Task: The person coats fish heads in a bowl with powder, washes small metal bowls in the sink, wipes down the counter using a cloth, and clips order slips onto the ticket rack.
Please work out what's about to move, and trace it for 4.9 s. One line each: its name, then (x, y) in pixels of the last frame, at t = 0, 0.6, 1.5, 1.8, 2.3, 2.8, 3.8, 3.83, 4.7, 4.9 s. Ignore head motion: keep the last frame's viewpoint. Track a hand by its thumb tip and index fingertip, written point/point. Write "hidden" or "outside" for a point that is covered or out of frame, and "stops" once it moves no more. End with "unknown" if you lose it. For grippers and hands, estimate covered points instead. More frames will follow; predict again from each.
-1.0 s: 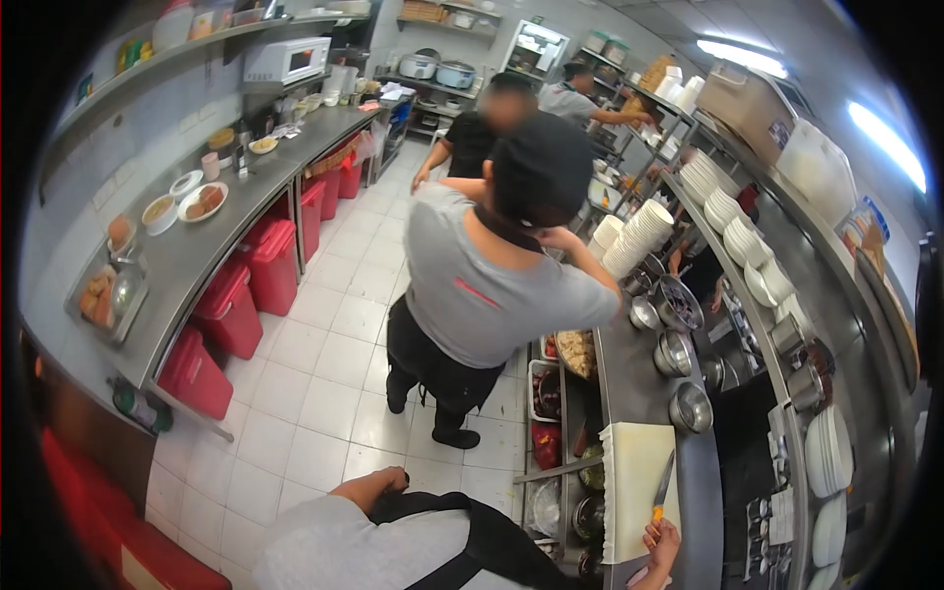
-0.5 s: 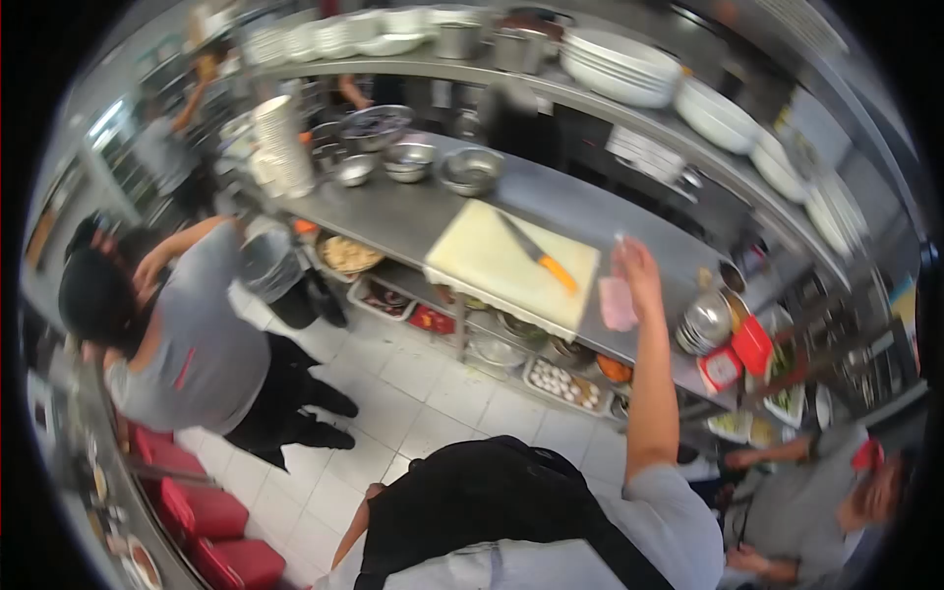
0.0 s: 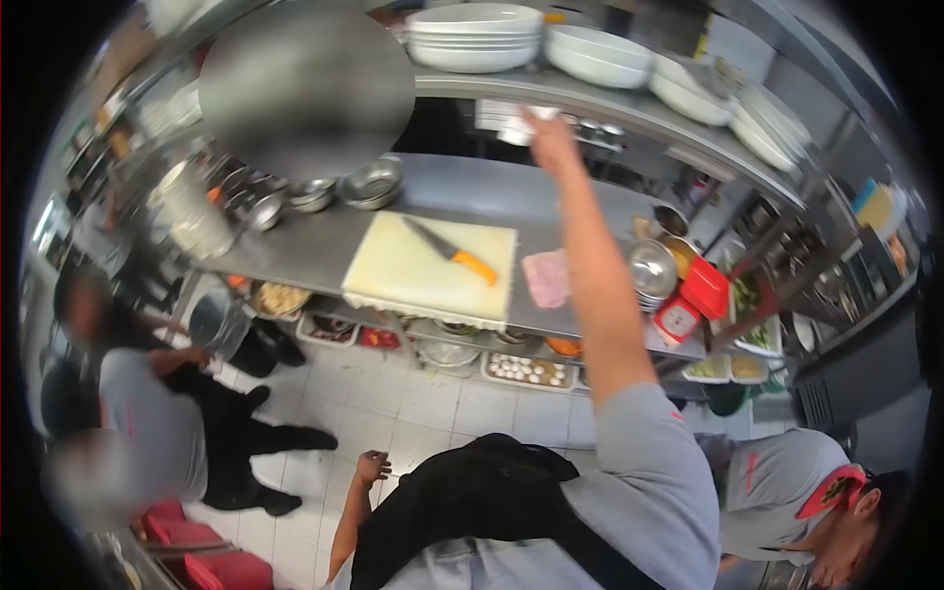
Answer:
white paper order slip: (525, 124) (732, 204) (636, 193) (458, 280) (459, 253) (362, 19) (399, 10) (398, 11) (395, 17) outside
left hand: (386, 451)/(387, 453) (392, 458)/(390, 453) (404, 390)/(402, 396) (442, 280)/(440, 271) (441, 240)/(446, 239) (317, 164)/(323, 154) (343, 198)/(354, 199) (339, 182)/(349, 183) (369, 100)/(377, 107) (363, 102)/(372, 108)
right hand: (518, 113)/(522, 118) (730, 204)/(732, 194) (636, 216)/(631, 193) (456, 290)/(455, 281) (446, 248)/(449, 244) (371, 19)/(373, 1) (396, 3)/(406, 2) (396, 2)/(407, 0) (391, 8)/(403, 5) outside

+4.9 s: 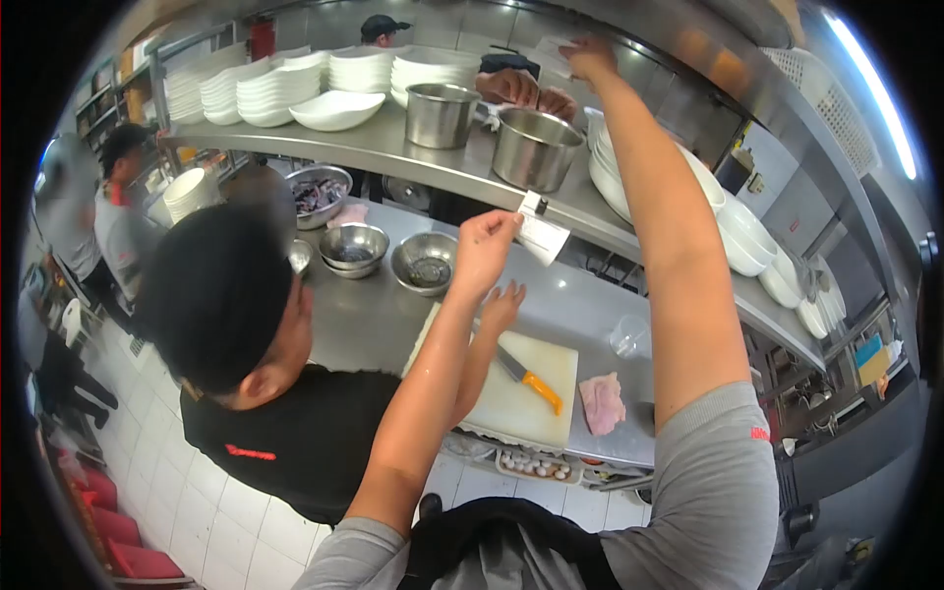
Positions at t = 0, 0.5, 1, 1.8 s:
white paper order slip: (555, 56) (529, 86) (537, 94) (540, 111)
right hand: (557, 49)/(568, 40) (531, 77)/(548, 75) (538, 87)/(548, 82) (570, 71)/(577, 55)

